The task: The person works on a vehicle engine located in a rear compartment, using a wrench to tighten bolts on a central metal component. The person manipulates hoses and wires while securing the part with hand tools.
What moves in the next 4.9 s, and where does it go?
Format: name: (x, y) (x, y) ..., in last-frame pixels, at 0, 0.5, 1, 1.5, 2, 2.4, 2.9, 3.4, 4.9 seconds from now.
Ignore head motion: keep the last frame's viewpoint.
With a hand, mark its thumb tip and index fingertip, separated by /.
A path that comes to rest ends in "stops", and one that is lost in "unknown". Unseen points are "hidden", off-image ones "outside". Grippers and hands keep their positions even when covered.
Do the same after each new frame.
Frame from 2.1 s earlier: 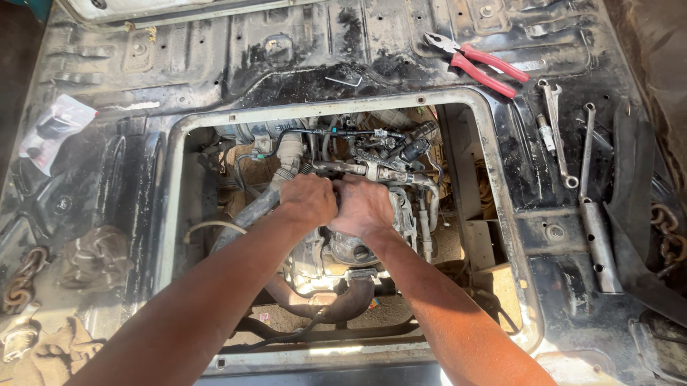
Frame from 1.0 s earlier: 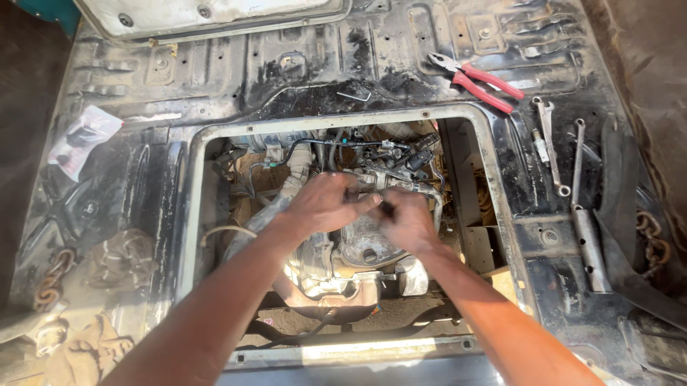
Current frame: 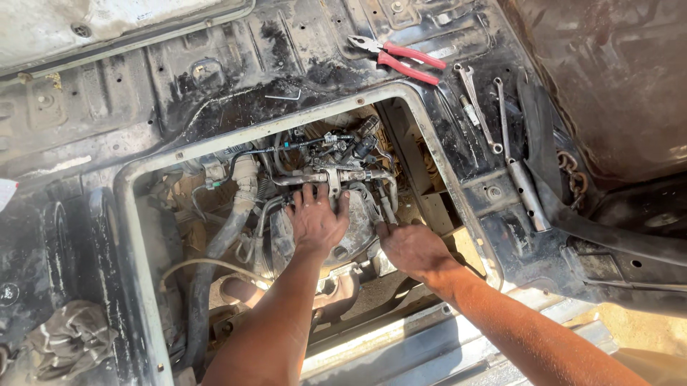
right hand: (400, 250)/(387, 229) (383, 246)/(395, 246) (397, 244)/(397, 239) (387, 237)/(390, 228) (386, 245)/(396, 245) (375, 238)/(399, 250) (391, 237)/(398, 238) (396, 234)/(389, 213) (394, 233)/(381, 214)

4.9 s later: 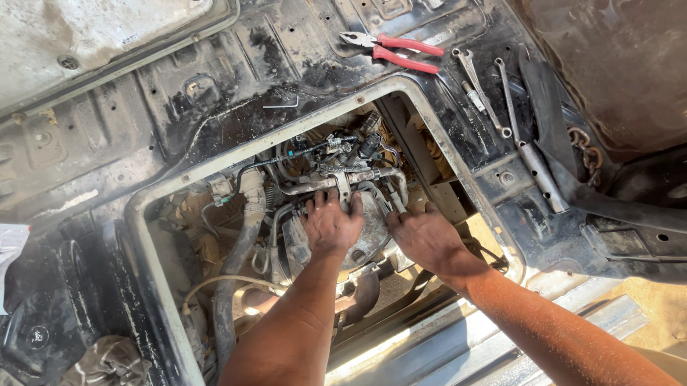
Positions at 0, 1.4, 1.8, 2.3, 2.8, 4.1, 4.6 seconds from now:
right hand: (412, 230)/(397, 212) (402, 229)/(389, 200) (392, 226)/(397, 219) (398, 228)/(400, 229) stops

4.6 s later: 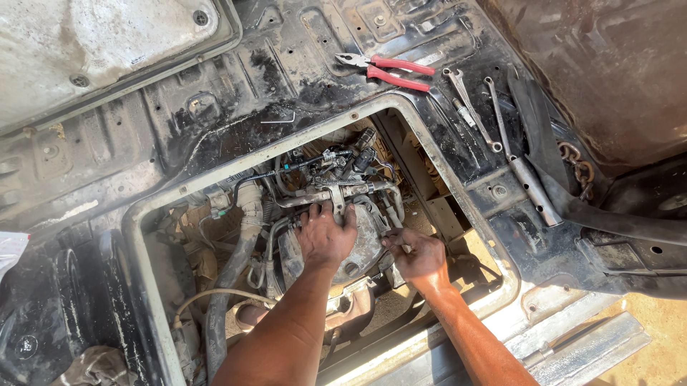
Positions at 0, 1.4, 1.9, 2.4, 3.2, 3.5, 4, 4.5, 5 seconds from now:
small dark metal socket: (406, 249) (401, 242) (404, 246) hidden hidden hidden hidden hidden (392, 216)
left hand: (351, 209)/(328, 207) (351, 209)/(327, 206) (351, 211)/(327, 207) (350, 213)/(327, 208) (349, 214)/(325, 207) (350, 214)/(326, 204) (349, 214)/(326, 211) (351, 215)/(324, 207) (385, 225)/(396, 203)
right hand: (388, 243)/(393, 243) (382, 237)/(392, 239) (392, 240)/(392, 240) (402, 239)/(402, 228) (399, 243)/(407, 235) (383, 242)/(377, 255) (395, 251)/(407, 251) (394, 247)/(408, 255) (396, 202)/(413, 199)

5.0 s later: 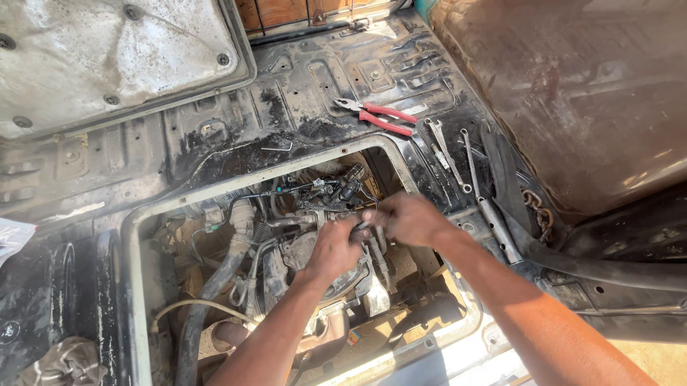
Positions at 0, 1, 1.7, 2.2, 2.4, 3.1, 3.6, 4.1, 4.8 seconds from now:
long silver double-ring wrench: (448, 155) (520, 131) (405, 226) (409, 236) (411, 240) (417, 254) (404, 240) (391, 226) (402, 234)
small dark metal socket: (362, 231) (375, 254) (371, 264) (361, 261) stops
left hand: (356, 240)/(368, 222) (382, 266)/(374, 254) (372, 276)/(372, 262) (363, 270)/(370, 258) (359, 269)/(365, 261) (363, 273)/(364, 258) (360, 268)/(365, 256) (365, 276)/(366, 264) (356, 284)/(366, 260)
right hand: (363, 215)/(381, 217) (560, 105)/(549, 104) (392, 259)/(391, 257) (372, 262)/(378, 262) (379, 253)/(384, 261) (378, 261)/(381, 255) (379, 245)/(387, 259) (372, 272)/(366, 253) (362, 265)/(373, 268)

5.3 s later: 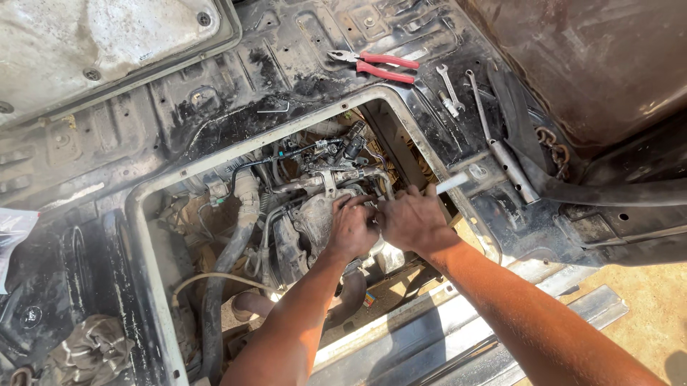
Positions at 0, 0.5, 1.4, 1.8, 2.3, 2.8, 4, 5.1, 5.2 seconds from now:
long silver double-ring wrench: (425, 195) (417, 194) (408, 184) (424, 244) (428, 230) (412, 186) (431, 210) (430, 229) (428, 228)
left hand: (373, 227)/(382, 223) (372, 237)/(379, 224) (374, 230)/(384, 219) (376, 228)/(380, 218) (379, 231)/(379, 221) (385, 236)/(380, 228) (381, 228)/(373, 220) (373, 221)/(374, 215) (373, 222)/(372, 217)
right hand: (377, 220)/(387, 221) (389, 226)/(390, 217) (386, 229)/(386, 215) (391, 232)/(400, 232) (382, 216)/(391, 221) (394, 226)/(388, 215) (388, 224)/(397, 215) (384, 223)/(390, 219) (377, 223)/(388, 221)

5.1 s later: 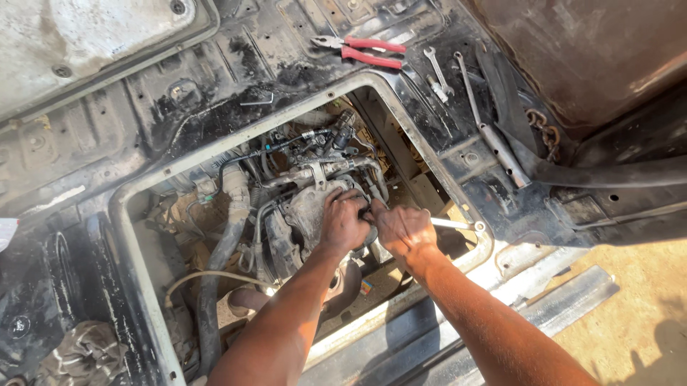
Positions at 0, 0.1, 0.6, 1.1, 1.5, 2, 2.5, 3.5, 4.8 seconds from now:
long silver double-ring wrench: (425, 221) (423, 220) (426, 218) (309, 177) (271, 163) (270, 165) (303, 178) (321, 211) (292, 170)
small dark metal socket: (365, 213) (364, 214) (362, 213) (259, 212) (259, 215) (260, 213) (259, 212) (267, 202) (261, 210)
left hand: (367, 215)/(367, 209) (367, 216)/(366, 211) (359, 223)/(367, 206) (271, 214)/(276, 201) (279, 217)/(274, 207) (273, 214)/(267, 203) (264, 215)/(264, 208) (266, 217)/(268, 202) (271, 211)/(265, 205)
right hand: (378, 217)/(385, 213) (371, 217)/(383, 214) (369, 210)/(381, 213) (261, 213)/(268, 202) (265, 224)/(264, 209) (264, 222)/(273, 210) (257, 212)/(276, 198) (261, 196)/(271, 192) (273, 195)/(283, 173)

